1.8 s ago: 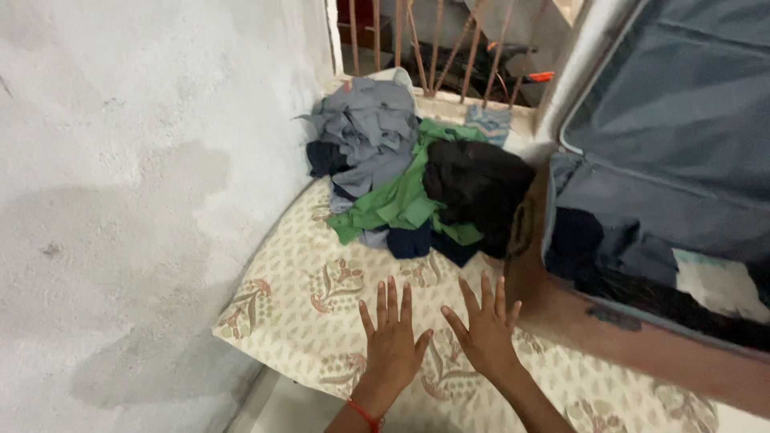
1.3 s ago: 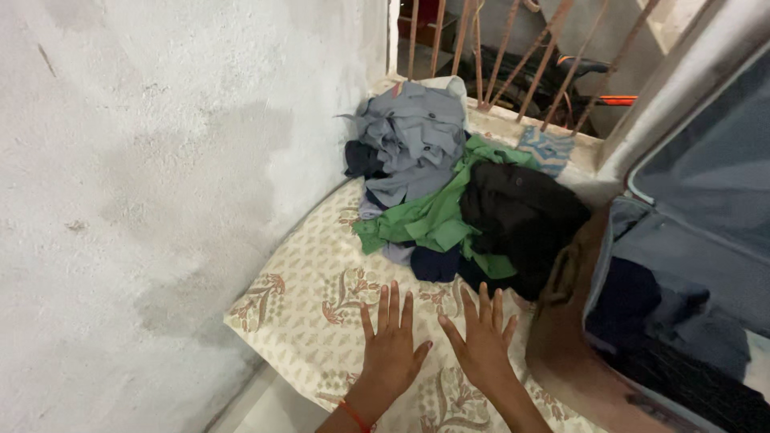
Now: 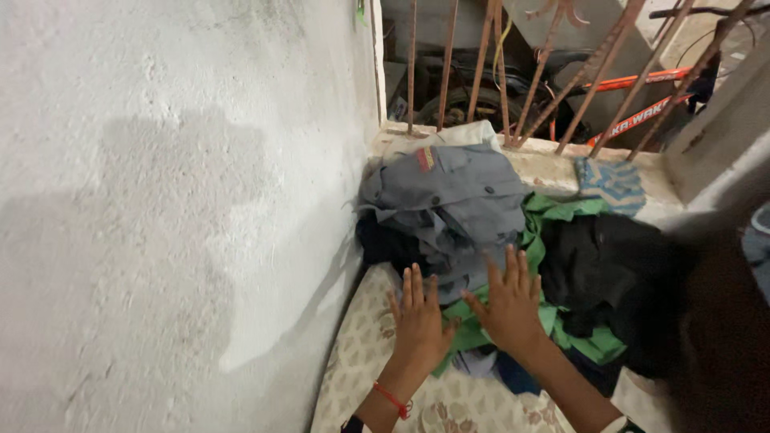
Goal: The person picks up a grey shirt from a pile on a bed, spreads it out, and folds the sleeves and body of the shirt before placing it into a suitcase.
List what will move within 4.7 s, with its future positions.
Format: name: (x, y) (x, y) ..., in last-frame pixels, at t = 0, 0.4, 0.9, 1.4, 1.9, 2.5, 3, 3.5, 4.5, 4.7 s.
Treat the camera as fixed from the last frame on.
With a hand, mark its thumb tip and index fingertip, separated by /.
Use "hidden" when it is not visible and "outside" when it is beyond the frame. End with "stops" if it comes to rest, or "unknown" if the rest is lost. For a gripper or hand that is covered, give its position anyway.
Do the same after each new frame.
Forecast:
grey shirt: (448, 210) (441, 199) (455, 315) (494, 416) outside outside outside outside outside (560, 415)
left hand: (458, 321)/(431, 274) (452, 265)/(426, 232) (446, 377)/(433, 369) outside outside outside/(488, 430) outside outside outside (473, 430)/(494, 391)
right hand: (464, 294)/(490, 254) (467, 248)/(485, 221) (485, 414)/(486, 374) outside outside outside outside outside outside outside

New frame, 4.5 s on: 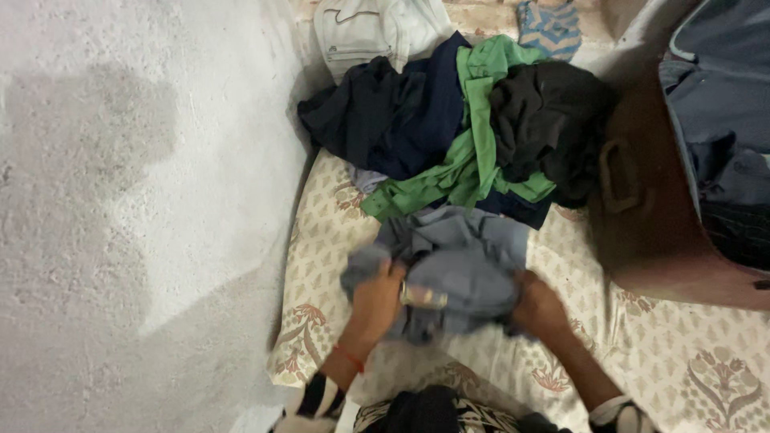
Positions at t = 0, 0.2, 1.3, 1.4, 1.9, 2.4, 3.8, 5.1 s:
grey shirt: (445, 274) (462, 192) (449, 290) (448, 288) (437, 264) (421, 253) (425, 257) (445, 289)
left hand: (398, 295)/(400, 274) (396, 218)/(406, 180) (394, 246)/(395, 213) (393, 247)/(395, 212) (347, 231)/(340, 228) (330, 240)/(316, 218) (376, 221)/(366, 191) (450, 259)/(459, 247)
right hand: (503, 306)/(508, 277) (536, 240)/(575, 198) (450, 251)/(436, 208) (450, 246)/(428, 205) (460, 175)/(462, 168) (442, 171)/(438, 147) (480, 215)/(469, 203) (562, 309)/(562, 275)

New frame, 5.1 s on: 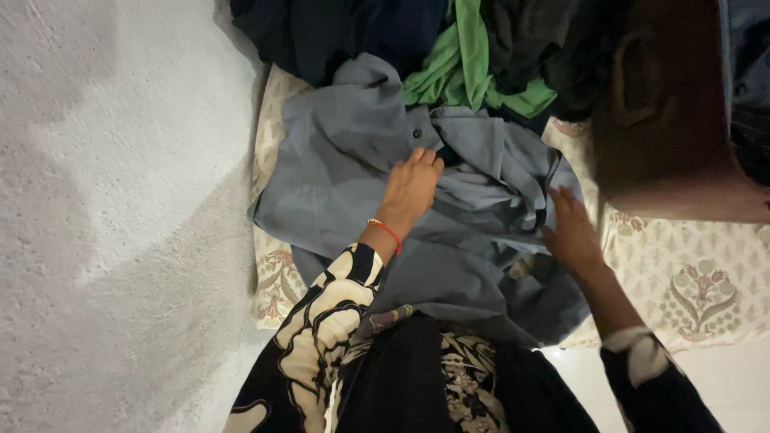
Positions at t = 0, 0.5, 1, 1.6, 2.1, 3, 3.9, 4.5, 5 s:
grey shirt: (421, 216) (425, 218) (436, 228) (428, 226) (417, 223) (432, 193) (435, 202) (447, 202) (458, 207)
left hand: (425, 184)/(435, 168) (428, 187)/(434, 178) (409, 179)/(412, 168) (420, 202)/(419, 173) (413, 184)/(421, 165) (441, 154)/(437, 104) (451, 269)/(458, 236) (464, 293)/(462, 269) (502, 348)/(513, 303)
right hand: (549, 228)/(552, 191) (543, 226)/(549, 208) (595, 259)/(611, 255) (575, 192)/(576, 172) (534, 184)/(526, 168) (583, 152)/(584, 135) (617, 279)/(629, 262) (596, 306)/(658, 301) (567, 331)/(567, 299)

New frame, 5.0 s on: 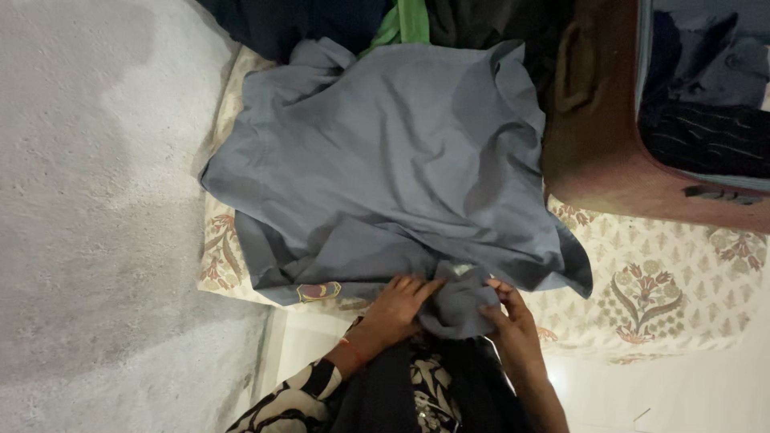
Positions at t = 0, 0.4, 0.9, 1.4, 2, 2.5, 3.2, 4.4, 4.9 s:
grey shirt: (395, 180) (398, 188) (382, 189) (388, 208) (399, 206) (403, 210) (400, 203) (387, 217) (348, 174)
left hand: (424, 322)/(438, 278) (379, 298)/(386, 276) (374, 313)/(335, 260) (277, 348)/(267, 335) (304, 368)/(287, 327) (301, 363)/(289, 321) (413, 318)/(415, 322) (258, 268)/(231, 259) (226, 227)/(230, 228)
right hand: (486, 309)/(494, 280) (421, 324)/(440, 268) (377, 305)/(373, 297) (305, 355)/(311, 336) (507, 318)/(510, 315) (568, 312)/(567, 312) (603, 308)/(603, 309) (390, 211)/(395, 186) (254, 141)/(244, 122)

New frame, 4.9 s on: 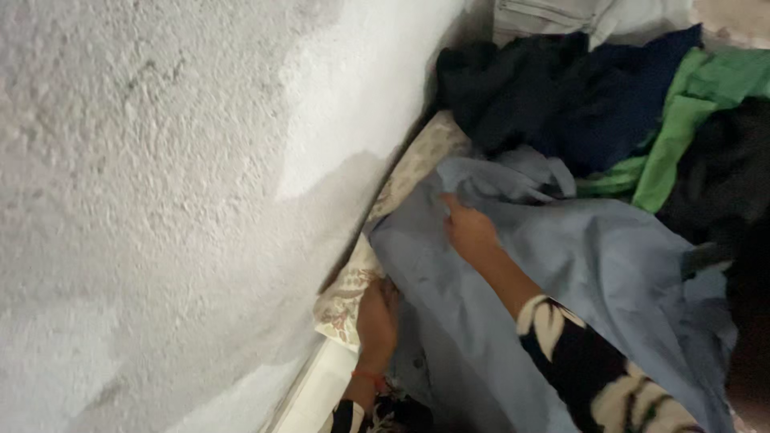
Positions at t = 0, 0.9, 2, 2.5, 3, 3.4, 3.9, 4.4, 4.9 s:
grey shirt: (541, 307) (519, 278) (551, 228) (555, 209) (541, 214) (537, 234) (571, 249) (530, 260) (557, 273)
left hand: (392, 290)/(389, 287) (389, 285)/(363, 256) (529, 60)/(519, 74) (548, 3)/outside (556, 22)/outside (551, 70)/outside (560, 160)/(581, 141) (560, 208)/(590, 181) (551, 199)/(578, 194)
right hand: (450, 219)/(446, 196) (494, 173)/(495, 156) (637, 51)/(632, 54) (632, 42)/(634, 39) (593, 41)/(601, 23) (616, 33)/outside (717, 191)/(716, 182) (657, 278)/(699, 294) outside

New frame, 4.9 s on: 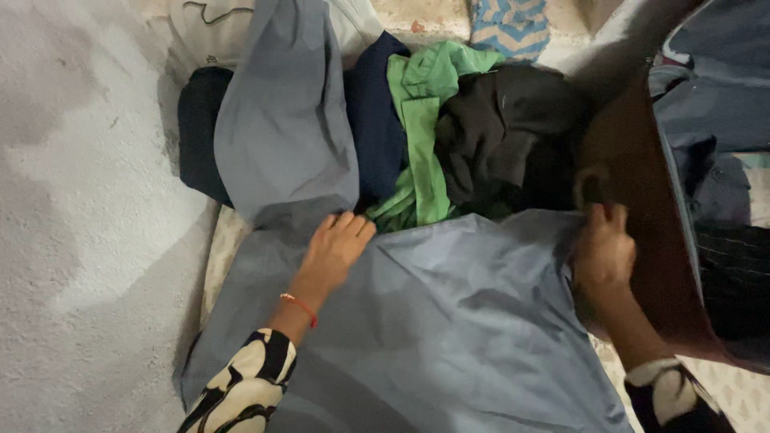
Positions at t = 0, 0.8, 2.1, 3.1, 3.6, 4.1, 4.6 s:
grey shirt: (403, 307) (413, 360) (391, 355) (388, 347) (388, 353) (388, 346) (395, 347)
left hand: (353, 246)/(370, 230) (369, 343)/(366, 332) (246, 282)/(235, 262) (215, 358)/(226, 352) (228, 373)/(229, 368) (256, 269)/(251, 252) (236, 264)/(229, 256)
right hand: (587, 227)/(590, 212) (574, 359)/(575, 338) (431, 279)/(430, 269) (359, 366)/(360, 360) (358, 339)/(371, 319) (386, 275)/(386, 260) (375, 266)/(374, 255)

